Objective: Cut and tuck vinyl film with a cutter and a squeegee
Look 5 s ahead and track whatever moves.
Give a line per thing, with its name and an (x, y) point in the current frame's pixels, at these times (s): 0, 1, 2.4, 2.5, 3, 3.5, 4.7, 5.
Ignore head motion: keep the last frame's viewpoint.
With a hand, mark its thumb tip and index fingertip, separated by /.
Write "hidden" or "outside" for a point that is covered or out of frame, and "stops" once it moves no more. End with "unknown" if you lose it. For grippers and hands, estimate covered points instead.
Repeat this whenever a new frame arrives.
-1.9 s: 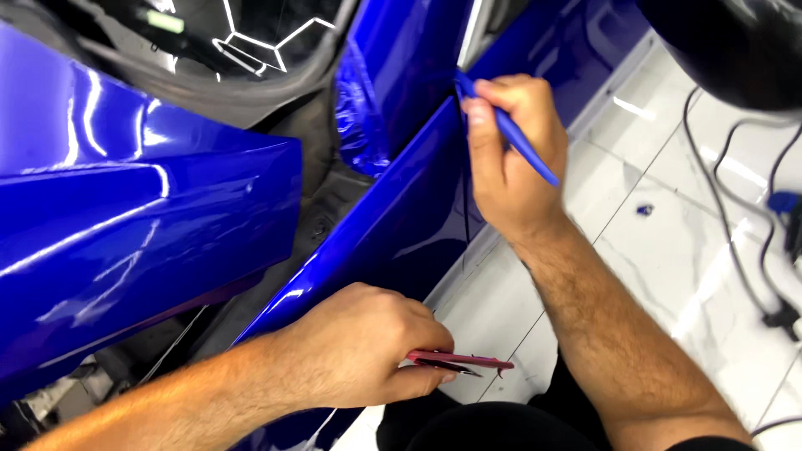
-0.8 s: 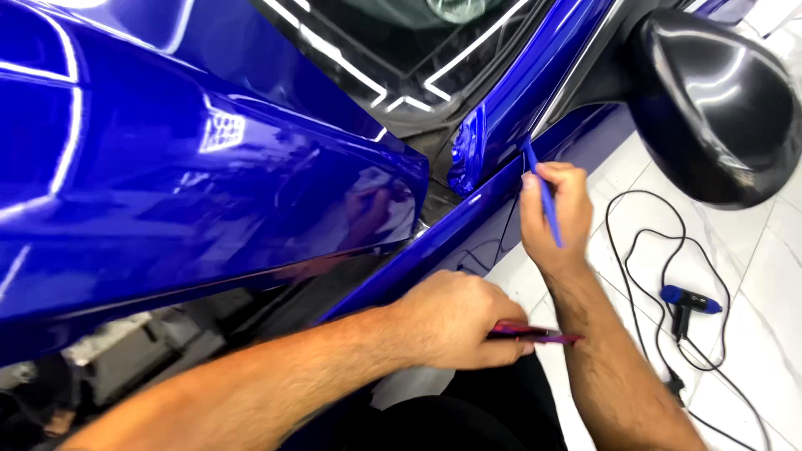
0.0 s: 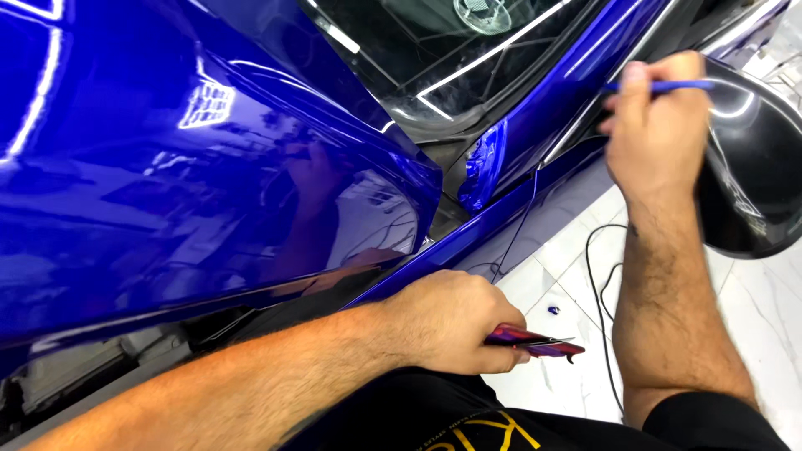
blue tucking stick: (660, 86) (596, 154) (604, 233) (597, 273) (531, 295) (496, 287) (509, 303) (551, 324)
red and purple squeegee: (536, 342) (531, 342) (540, 346) (538, 341) (505, 334) (489, 325) (500, 336) (538, 358)
black cutter with red band: (526, 341) (519, 343) (523, 342) (510, 335) (486, 324) (479, 321) (474, 343) (515, 364)
left hand: (524, 358)/(503, 351) (517, 353)/(504, 345) (526, 366)/(536, 345) (520, 367)/(532, 341) (497, 366)/(482, 350) (490, 348)/(459, 347) (509, 361)/(494, 335) (544, 379)/(534, 356)
right hand: (640, 64)/(640, 83) (584, 124)/(583, 146) (568, 196)/(566, 227) (545, 248)/(544, 258) (504, 318)/(483, 292) (554, 314)/(527, 321) (558, 352)/(569, 330) (581, 409)/(510, 325)

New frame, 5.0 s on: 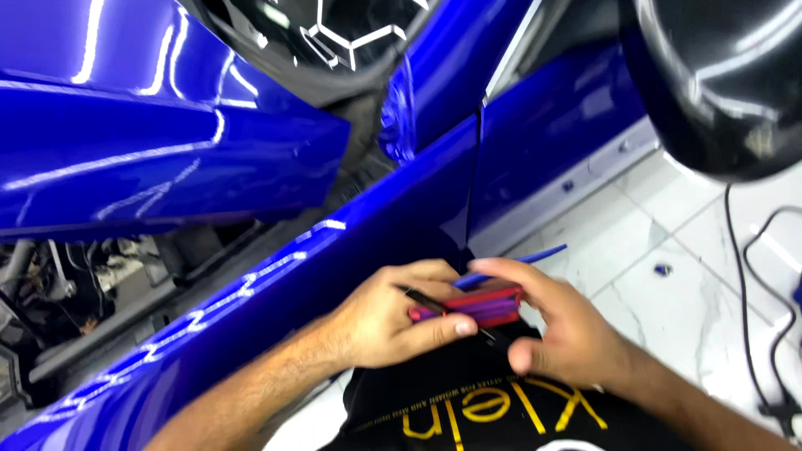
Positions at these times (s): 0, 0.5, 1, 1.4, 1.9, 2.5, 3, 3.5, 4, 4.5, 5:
blue tucking stick: (495, 272) (500, 308) (551, 277) (543, 258) (536, 246) (536, 245) (544, 244) (554, 255) (572, 255) (567, 249) (557, 247)
red and purple squeegee: (474, 308) (491, 351) (525, 309) (526, 286) (526, 272) (525, 270) (532, 271) (540, 281) (556, 282) (549, 276) (544, 271)
black cutter with red band: (445, 312) (463, 351) (541, 297) (533, 279) (528, 269) (527, 267) (532, 267) (537, 275) (553, 274) (547, 267) (540, 262)
left hand: (467, 329)/(478, 306) (496, 373)/(484, 360) (388, 257)/(390, 255) (396, 144)/(395, 165) (390, 152)/(398, 154) (397, 154)/(394, 164) (404, 162)/(373, 171) (393, 156)/(375, 165) (393, 156)/(365, 168) (379, 169)/(388, 143) (381, 164)/(414, 146)
right hand: (517, 366)/(478, 275) (476, 379)/(456, 324) (524, 325)/(507, 303) (522, 304)/(509, 277) (519, 285)/(503, 265) (520, 284)/(505, 264) (527, 286)/(513, 264) (537, 295)/(527, 270) (549, 298)/(542, 269) (543, 293)/(535, 264) (538, 286)/(529, 261)

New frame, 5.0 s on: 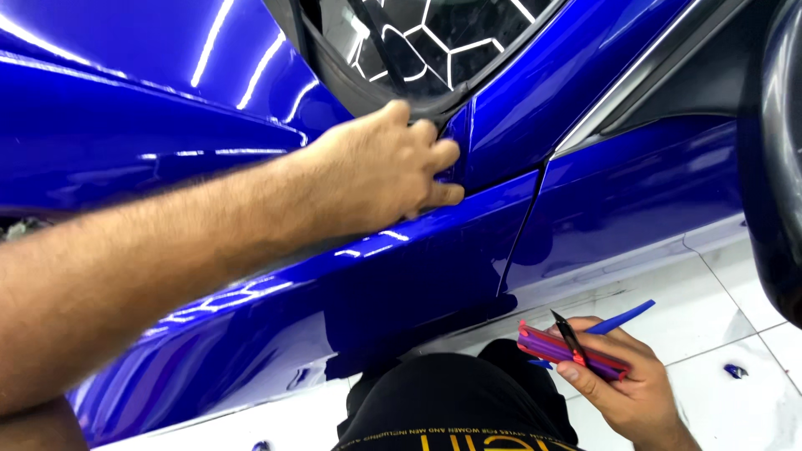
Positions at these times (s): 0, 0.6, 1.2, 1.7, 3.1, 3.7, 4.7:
blue tucking stick: (595, 331) (460, 351) (390, 356) (377, 365) (459, 343) (553, 331) (549, 341)
red and purple squeegee: (573, 353) (438, 391) (377, 404) (389, 402) (468, 394) (558, 374) (560, 380)
black cutter with red band: (571, 342) (440, 387) (407, 387) (436, 376) (481, 375) (572, 356) (571, 365)
left hand: (419, 202)/(458, 190) (424, 424)/(425, 370) (373, 420)/(394, 380) (379, 401)/(382, 382) (407, 414)/(433, 377) (416, 195)/(402, 156) (421, 202)/(388, 164)
right hand: (562, 367)/(559, 336) (444, 409)/(430, 378) (391, 415)/(383, 390) (413, 412)/(417, 390) (492, 398)/(501, 382) (581, 376)/(589, 366) (580, 382)/(583, 367)

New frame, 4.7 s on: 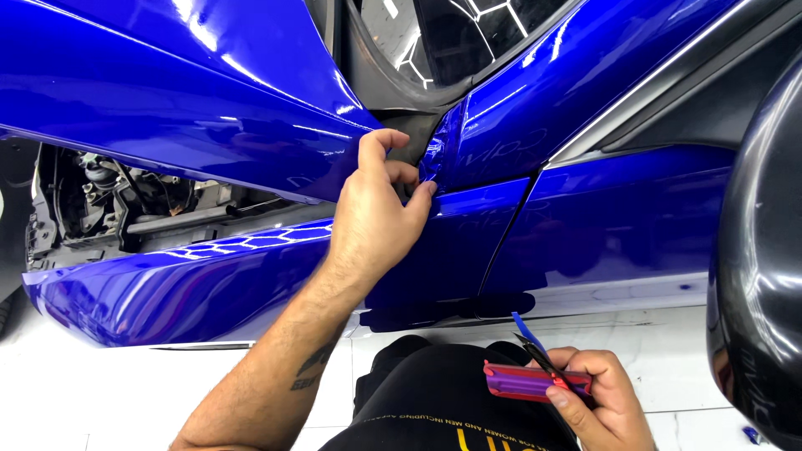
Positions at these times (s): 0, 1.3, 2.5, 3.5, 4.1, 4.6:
blue tucking stick: (536, 346) (432, 304) (512, 214) (508, 199) (480, 207) (523, 191)
red and purple squeegee: (536, 385) (438, 348) (311, 319) (291, 318) (217, 297) (201, 291)
black cutter with red band: (551, 373) (422, 318) (320, 303) (302, 302) (195, 280) (181, 269)
left hand: (429, 189)/(402, 146) (430, 323)/(415, 332) (327, 315)/(314, 317) (308, 317)/(293, 312) (208, 286)/(216, 286) (183, 263)/(197, 264)
right hand: (556, 391)/(563, 378) (443, 353)/(454, 336) (476, 199)/(482, 189) (474, 192)/(475, 191) (450, 199)/(461, 188) (474, 189)/(491, 184)

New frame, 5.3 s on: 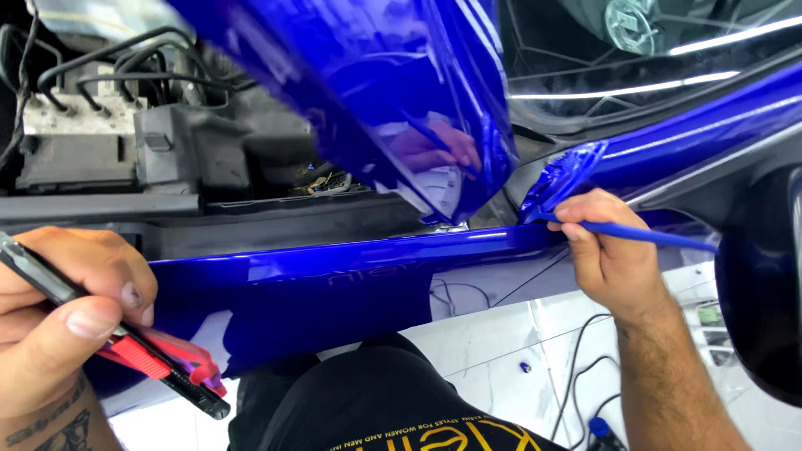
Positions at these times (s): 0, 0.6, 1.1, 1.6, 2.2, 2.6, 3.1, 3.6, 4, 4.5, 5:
blue tucking stick: (623, 232) (637, 226) (638, 218) (617, 218) (613, 212) (611, 210) (574, 202) (557, 198) (624, 214) stops
red and purple squeegee: (169, 357) (170, 342) (154, 353) (140, 347) (144, 348) (142, 354) (108, 351) (103, 347) (76, 342) hidden hidden
black cutter with red band: (113, 330) (102, 305) (93, 325) (77, 323) (74, 319) (67, 322) (42, 325) (34, 319) outside hidden hidden
left hand: (101, 305)/(127, 301) (100, 281)/(113, 289) (62, 297)/(87, 286) (40, 283)/(71, 283) (43, 284)/(66, 283) (39, 289)/(67, 289) (14, 305)/(53, 298) (19, 305)/(51, 297) (16, 311)/(50, 303) (40, 320)/(38, 321) (52, 328)/(19, 338)
right hand: (568, 222)/(561, 217) (576, 219)/(565, 214) (582, 212)/(570, 205) (558, 211)/(551, 205) (558, 199)/(550, 196) (555, 204)/(546, 204) (534, 204)/(521, 203) (530, 209)/(515, 206) (563, 209)/(556, 197) (558, 202)/(554, 194) (560, 195)/(559, 190)

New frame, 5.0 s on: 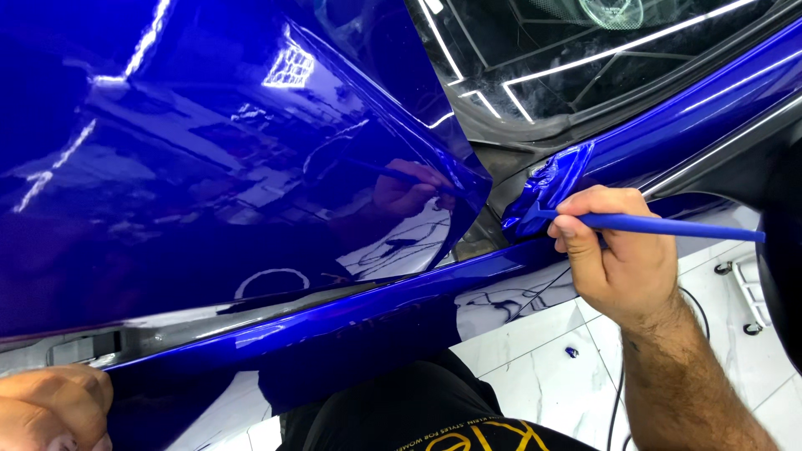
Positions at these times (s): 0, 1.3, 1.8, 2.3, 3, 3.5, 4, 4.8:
blue tucking stick: (642, 224) (665, 177) (626, 244) (528, 379) (429, 381) (401, 389) (354, 436) (441, 360)
red and purple squeegee: hidden hidden hidden hidden outside outside outside (348, 395)
black cutter with red band: hidden hidden hidden hidden (452, 426) (621, 396) (712, 360) (609, 211)
left hand: (78, 447)/outside (429, 175)/(431, 169) outside outside outside/(435, 450) outside outside (422, 317)/(405, 359)
right hand: (566, 216)/(565, 209) (571, 182)/(573, 187) (561, 230)/(561, 226) (507, 422)/(479, 401) outside/(470, 449) (623, 408)/(614, 388) (680, 389)/(677, 372) (549, 210)/(585, 202)

